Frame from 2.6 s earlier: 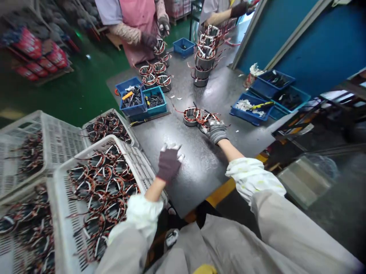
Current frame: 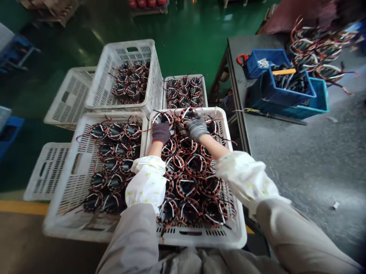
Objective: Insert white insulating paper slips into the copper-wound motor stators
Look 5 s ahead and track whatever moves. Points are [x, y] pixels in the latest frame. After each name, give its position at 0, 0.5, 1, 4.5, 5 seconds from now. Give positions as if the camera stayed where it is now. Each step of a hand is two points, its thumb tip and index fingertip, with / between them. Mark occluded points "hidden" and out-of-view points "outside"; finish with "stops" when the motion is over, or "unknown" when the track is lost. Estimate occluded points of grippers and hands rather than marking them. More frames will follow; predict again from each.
left hand: [171, 131]/[169, 130] [171, 167]/[165, 168] [321, 270]/[314, 255] outside outside
right hand: [177, 133]/[182, 129] [212, 183]/[204, 174] [332, 189]/[321, 176] outside unknown

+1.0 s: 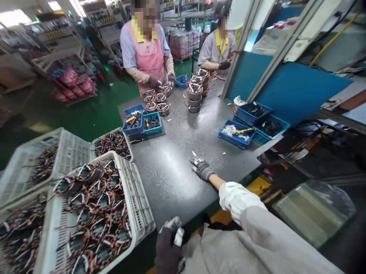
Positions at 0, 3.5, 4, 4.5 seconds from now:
copper-wound motor stator: hidden [207, 147] [207, 147] [217, 145]
left hand: [178, 231]/[180, 223] [221, 150]/[211, 157] [220, 151]/[212, 158] [223, 146]/[216, 145]
right hand: [193, 168]/[190, 162] [263, 129]/[263, 130] unknown

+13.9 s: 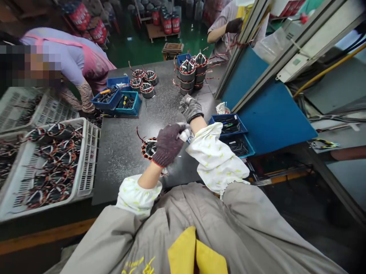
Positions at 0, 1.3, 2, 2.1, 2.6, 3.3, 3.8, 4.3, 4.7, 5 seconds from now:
copper-wound motor stator: [152, 149] [152, 149] [158, 146] [161, 145] [161, 146] [159, 148] stops
left hand: [193, 131]/[191, 127] [199, 170]/[197, 173] [152, 145]/[150, 138] [159, 141]/[157, 137] [159, 141]/[158, 138] [155, 144]/[155, 141] stops
right hand: [173, 94]/[174, 98] [185, 83]/[189, 90] [231, 145]/[230, 146] [223, 143]/[226, 144] [202, 137]/[204, 139] [176, 145]/[174, 145] [172, 144]/[171, 145] unknown

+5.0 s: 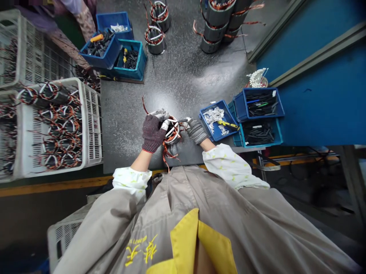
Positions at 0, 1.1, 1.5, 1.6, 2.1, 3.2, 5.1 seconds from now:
left hand: [165, 122]/[166, 117] [166, 119]/[163, 117] [165, 118]/[162, 117] [165, 118]/[162, 117] [164, 119]/[162, 116] [164, 121]/[164, 116] [162, 142]/[166, 137]

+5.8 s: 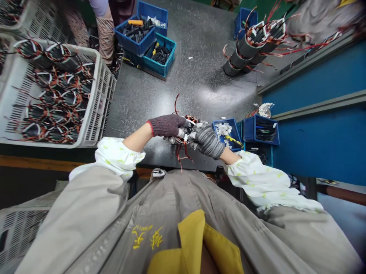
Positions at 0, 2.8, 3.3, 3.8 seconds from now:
copper-wound motor stator: [185, 130] hidden [144, 122] [144, 123]
right hand: [188, 142]/[188, 141] [219, 109]/[211, 114] [190, 134]/[187, 135] [177, 142]/[183, 139]

